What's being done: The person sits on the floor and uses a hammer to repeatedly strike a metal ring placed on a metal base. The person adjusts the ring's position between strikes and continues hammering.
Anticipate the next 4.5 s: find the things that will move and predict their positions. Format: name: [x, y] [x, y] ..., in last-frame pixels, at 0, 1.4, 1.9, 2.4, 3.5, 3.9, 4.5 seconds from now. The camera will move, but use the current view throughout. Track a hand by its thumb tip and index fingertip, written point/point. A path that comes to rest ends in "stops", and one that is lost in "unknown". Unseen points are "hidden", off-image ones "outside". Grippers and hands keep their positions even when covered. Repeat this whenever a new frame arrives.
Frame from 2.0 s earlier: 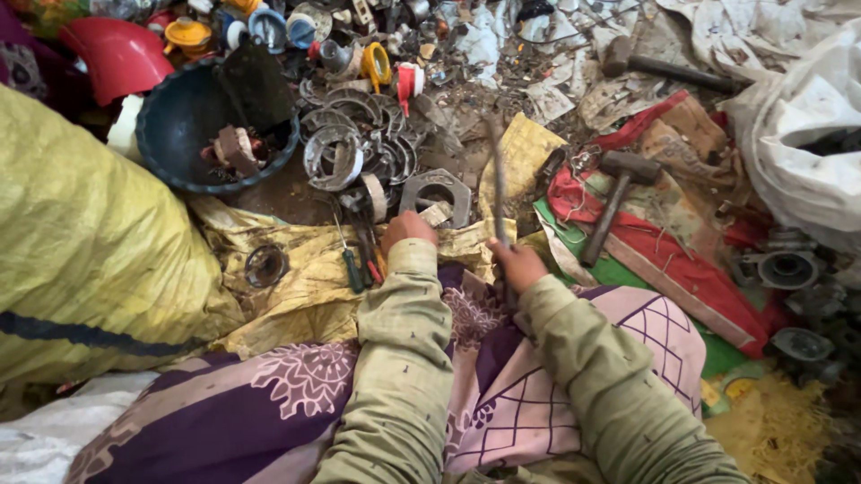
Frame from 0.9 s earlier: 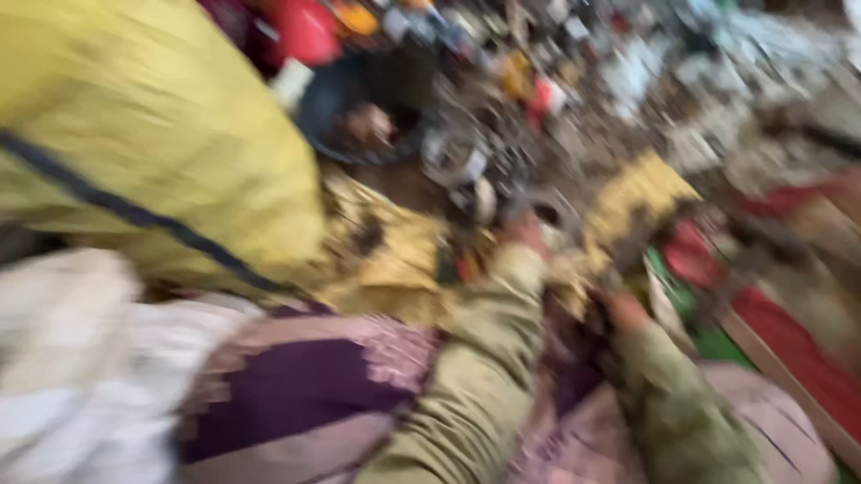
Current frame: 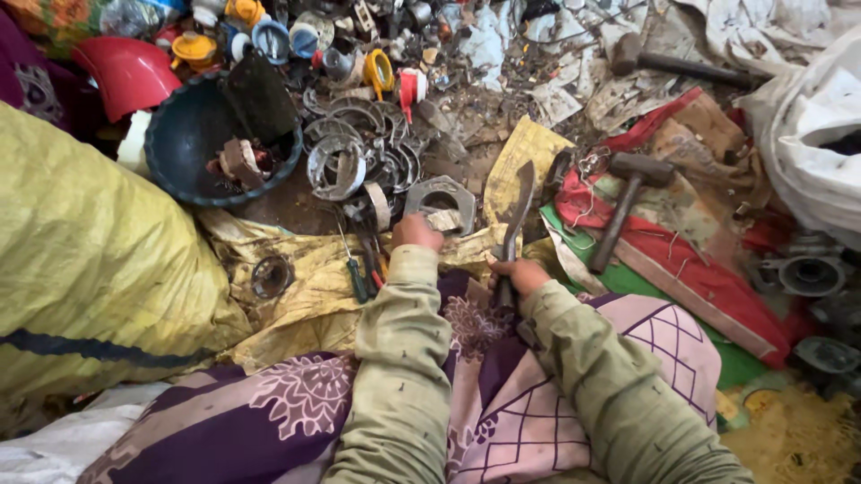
long curved metal blade: [515, 226] [465, 190] [501, 178] [473, 231] [470, 234] [712, 109] [631, 128]
left hand: [433, 228]/[430, 218] [426, 235]/[419, 233] [428, 234]/[419, 231] [423, 231]/[418, 234] [428, 232]/[424, 234] [436, 231]/[433, 234] [440, 229]/[437, 232]
right hand: [490, 262]/[492, 269] [488, 267]/[507, 273] [505, 254]/[517, 268] [481, 273]/[501, 277] [484, 264]/[505, 278] [573, 243]/[561, 257] [536, 254]/[537, 261]

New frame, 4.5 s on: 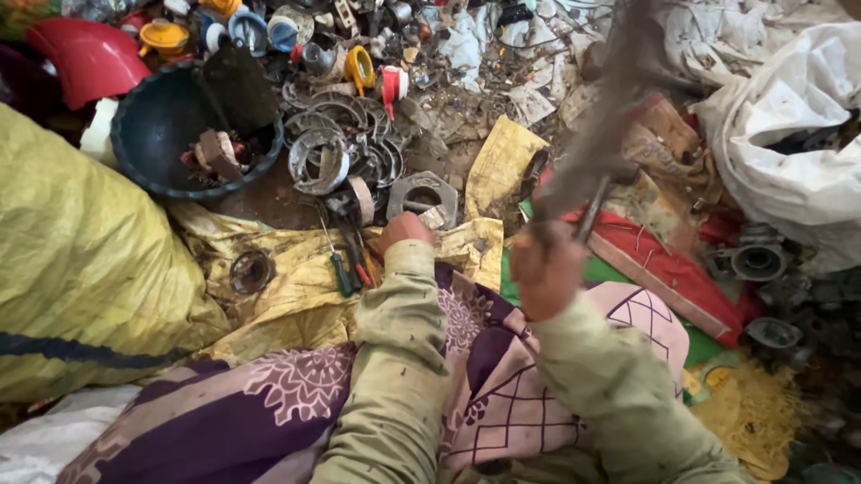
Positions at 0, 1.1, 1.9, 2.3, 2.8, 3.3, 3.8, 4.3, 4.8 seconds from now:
long curved metal blade: [601, 128] [585, 108] [466, 176] [442, 210] [465, 204] [502, 154] [452, 143] [532, 138] [499, 177]
pale metal ring part: [430, 218] [423, 217] [427, 212] [425, 219] [425, 223] [420, 224] [418, 225] [419, 217] [423, 234]
left hand: [418, 226]/[415, 229] [406, 233]/[402, 234] [433, 225]/[422, 210] [429, 230]/[419, 220] [410, 239]/[405, 233] [404, 239]/[402, 232] [403, 242]/[394, 241] [405, 234]/[402, 227] [438, 260]/[418, 252]
right hand: [515, 247]/[516, 254] [524, 227]/[518, 241] [482, 246]/[495, 262] [463, 261]/[487, 277] [479, 249]/[491, 260] [485, 243]/[493, 253] [479, 254]/[491, 261] [504, 229]/[504, 251] [492, 230]/[489, 262]

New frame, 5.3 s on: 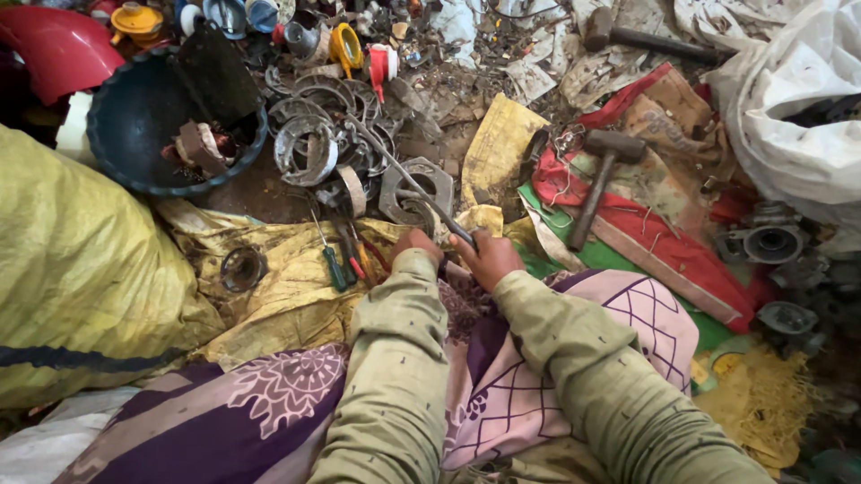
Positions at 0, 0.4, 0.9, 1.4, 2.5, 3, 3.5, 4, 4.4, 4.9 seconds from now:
long curved metal blade: [420, 191] [439, 161] [432, 164] [451, 148] [451, 166] [432, 200] [438, 199] [420, 185] [410, 193] [423, 182]
left hand: [434, 252]/[423, 248] [424, 243]/[422, 246] [425, 239]/[423, 241] [424, 235]/[423, 239] [433, 243]/[428, 243] [437, 248]/[429, 246] [438, 239]/[427, 238] stops
right hand: [453, 240]/[479, 248] [466, 224]/[484, 240] [465, 232]/[484, 245] [474, 223]/[487, 234] [464, 231]/[483, 241] [452, 233]/[477, 252] [447, 242]/[477, 261] [451, 236]/[475, 255] [451, 241]/[477, 255] [458, 236]/[480, 249]

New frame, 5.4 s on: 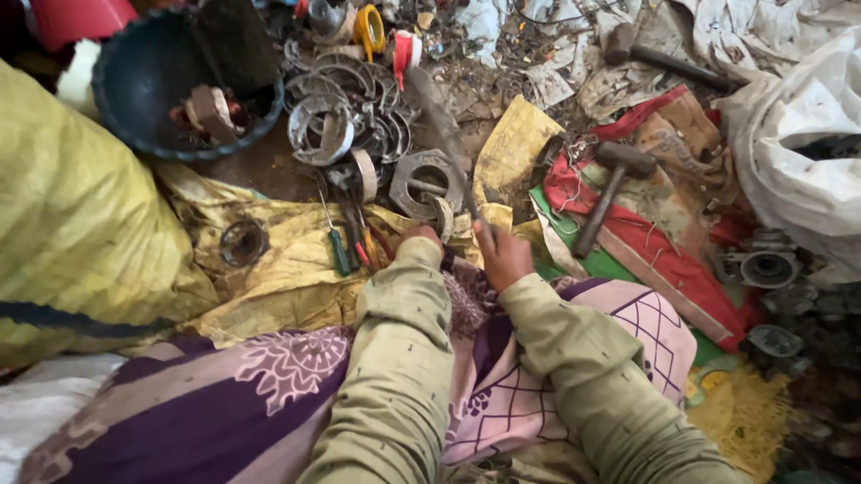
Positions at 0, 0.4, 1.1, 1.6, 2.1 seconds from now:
long curved metal blade: [449, 145] [441, 165] [432, 189] [442, 197] [445, 187]

